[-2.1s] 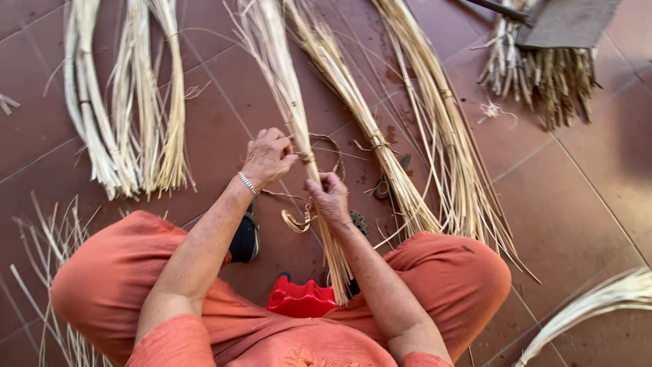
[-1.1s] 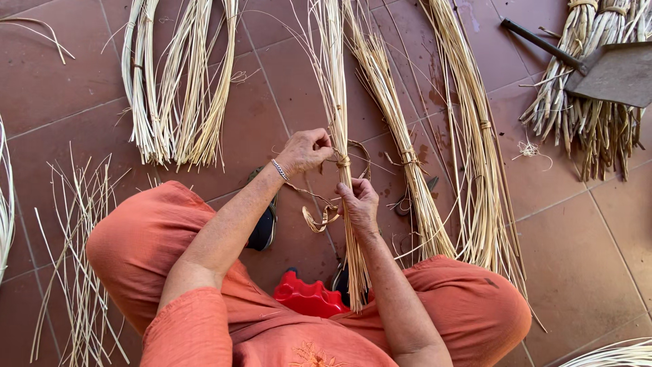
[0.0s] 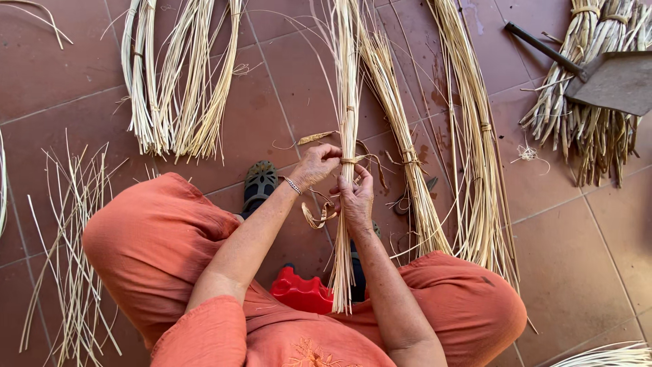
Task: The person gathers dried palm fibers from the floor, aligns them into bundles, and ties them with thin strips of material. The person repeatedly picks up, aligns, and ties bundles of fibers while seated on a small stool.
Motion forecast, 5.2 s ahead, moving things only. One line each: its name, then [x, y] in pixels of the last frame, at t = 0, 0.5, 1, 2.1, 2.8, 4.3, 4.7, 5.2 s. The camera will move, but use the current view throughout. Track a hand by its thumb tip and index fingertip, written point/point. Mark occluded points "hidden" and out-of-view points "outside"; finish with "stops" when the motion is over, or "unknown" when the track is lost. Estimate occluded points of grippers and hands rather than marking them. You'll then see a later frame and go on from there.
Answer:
golden palm fiber bundle: [347, 114] [343, 104] [349, 107] [294, 105] [299, 93] [298, 102] [294, 91] [256, 94]
thin pale tied fiber bundle: hidden hidden hidden hidden hidden [353, 118] [342, 106] [419, 70]
brown binding strip: [348, 160] [346, 152] [346, 153] [319, 129] hidden hidden hidden hidden
left hand: [338, 160]/[339, 153] [337, 152]/[333, 153] [331, 142]/[330, 145] [317, 136]/[314, 135] [326, 158]/[326, 157] [316, 163]/[317, 163] [322, 155]/[317, 164] [286, 150]/[286, 155]
right hand: [341, 177]/[353, 167] [337, 178]/[342, 171] [352, 170]/[345, 175] [330, 157]/[333, 161] [330, 167]/[335, 170] [352, 168]/[351, 166] [335, 170]/[341, 170] [384, 140]/[384, 143]

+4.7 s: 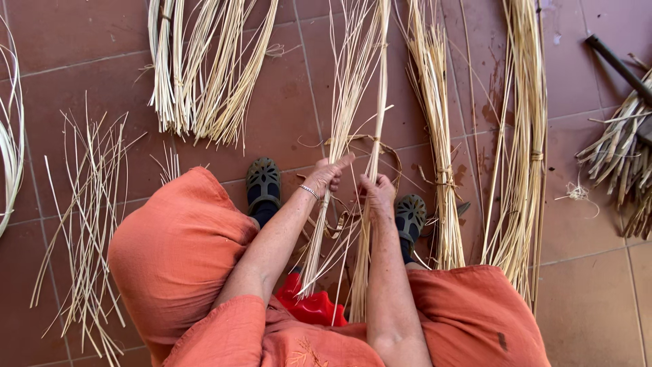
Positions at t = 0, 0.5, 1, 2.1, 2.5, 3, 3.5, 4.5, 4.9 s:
golden palm fiber bundle: [341, 117] [298, 108] [332, 97] [344, 84] stops
thin pale tied fiber bundle: [381, 107] [483, 85] [462, 71] [399, 123] [410, 125] [394, 131] [281, 62] outside outside
left hand: [349, 157]/[342, 165] [312, 145]/[311, 150] [332, 148]/[335, 153] [336, 232]/[330, 214] [298, 184]/[306, 184] [310, 228]/[312, 227] outside [197, 90]/[188, 81] [179, 97]/[179, 93]
right hand: [361, 176]/[367, 175] [423, 158]/[423, 161] [431, 153]/[425, 144] [371, 138]/[379, 122] [381, 135]/[369, 130] [353, 136]/[348, 128] [353, 127]/[346, 124] [356, 151]/[352, 150] [355, 159]/[352, 159]

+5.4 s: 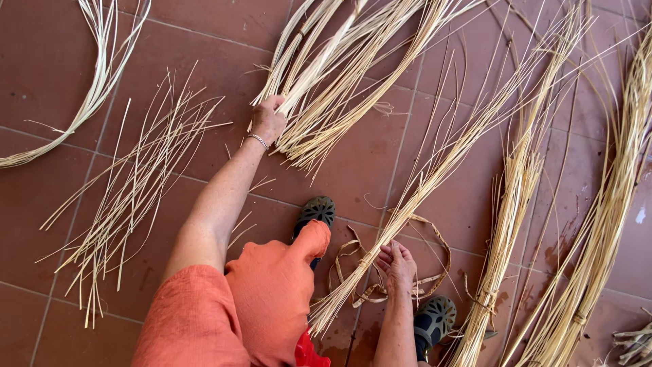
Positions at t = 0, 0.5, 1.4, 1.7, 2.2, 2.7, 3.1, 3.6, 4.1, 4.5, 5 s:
golden palm fiber bundle: [428, 186] [417, 198] [461, 211] [472, 232] [468, 244] [457, 212] [445, 183] [439, 196] [484, 212] [491, 209] [470, 164]
thin pale tied fiber bundle: [328, 51] [437, 202] stops
small bunch of loose fiber strands: hidden hidden hidden hidden hidden [495, 267] [518, 283] [479, 259] [470, 272] stops
left hand: [281, 110]/[284, 94] [279, 117]/[277, 114] [395, 203]/[395, 194] [414, 228]/[403, 220] [441, 227]/[442, 212] [430, 209]/[429, 202] [404, 201]/[406, 195] [409, 201]/[410, 196] [431, 227]/[438, 217] [462, 190]/[455, 163] [448, 163]/[451, 156]
right hand: [394, 243]/[392, 242] [364, 254]/[380, 254] [405, 244]/[397, 240] [422, 247]/[407, 237] [437, 253]/[424, 232] [459, 251]/[459, 238] [485, 267]/[485, 256] [450, 252]/[464, 241] [408, 231]/[410, 213] [426, 235]/[417, 233] [413, 232]/[404, 230]

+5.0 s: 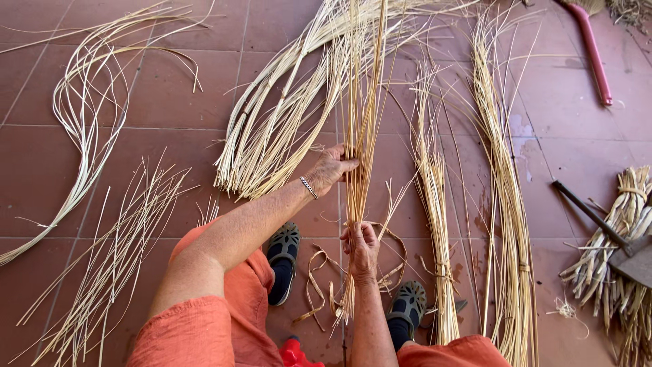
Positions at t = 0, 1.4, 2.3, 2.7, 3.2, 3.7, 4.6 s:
golden palm fiber bundle: [360, 148] [361, 155] [348, 169] [346, 172] [406, 175] [408, 176] [391, 167]
single palm fiber strand: hidden [336, 140] [331, 146] [298, 124] [244, 128] [163, 254] hidden
left hand: [359, 162]/[359, 158] [350, 150]/[332, 133] [330, 120]/[327, 125] [271, 66]/[274, 73] [145, 105]/[145, 109] [102, 318]/[105, 317] [115, 248]/[105, 242]
right hand: [357, 224]/[351, 227] [365, 222]/[357, 227] [369, 222]/[351, 223] [367, 227]/[354, 234] [390, 231]/[388, 236] [395, 215]/[397, 219] [376, 217]/[378, 219]

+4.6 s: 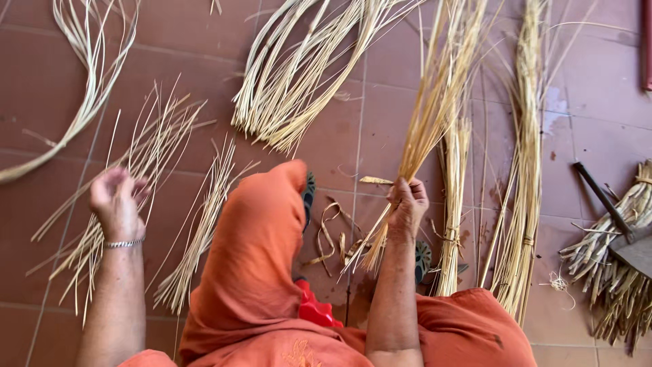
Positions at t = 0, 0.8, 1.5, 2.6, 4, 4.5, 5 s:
golden palm fiber bundle: [425, 127] [402, 110] [393, 114] [376, 128] [431, 140] [449, 129] [435, 114]
single palm fiber strand: hidden hidden [394, 97] [309, 51] [193, 213] hidden hidden
left hand: [130, 177]/[120, 169] [400, 119]/[391, 107] [400, 106]/[398, 97] [211, 2]/[211, 6] [129, 289]/[131, 298] [150, 205]/[147, 198] [402, 133]/[393, 128]
right hand: [400, 178]/[402, 181] [377, 183]/[384, 184] [375, 186]/[381, 187] [384, 200]/[387, 196] [411, 187]/[415, 184] [415, 191]/[412, 179] [406, 185]/[395, 175]

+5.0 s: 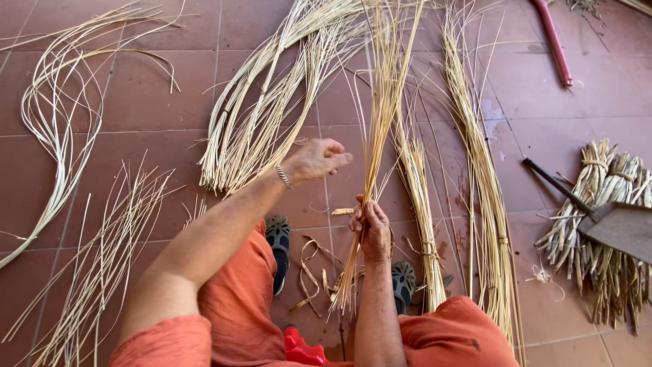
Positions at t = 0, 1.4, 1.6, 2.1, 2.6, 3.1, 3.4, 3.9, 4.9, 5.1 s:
golden palm fiber bundle: [379, 138] [363, 146] [360, 144] [353, 144] [356, 146] [357, 146] [351, 145] [358, 146] [369, 150] [366, 150]
left hand: [350, 158]/[345, 156] [359, 171]/[356, 155] [356, 174]/[354, 153] [353, 165]/[351, 150] [352, 163]/[352, 153] [344, 167]/[324, 169] [350, 167]/[338, 166] [339, 157]/[341, 155] [334, 155]/[334, 158] [324, 153]/[319, 162]
right hand: [370, 204]/[359, 197] [364, 198]/[359, 198] [355, 199]/[357, 200] [362, 198]/[356, 201] [365, 198]/[353, 202] [363, 198]/[355, 204] [356, 198]/[350, 203] [362, 197]/[355, 201] [357, 198]/[358, 200] [355, 197]/[353, 199]

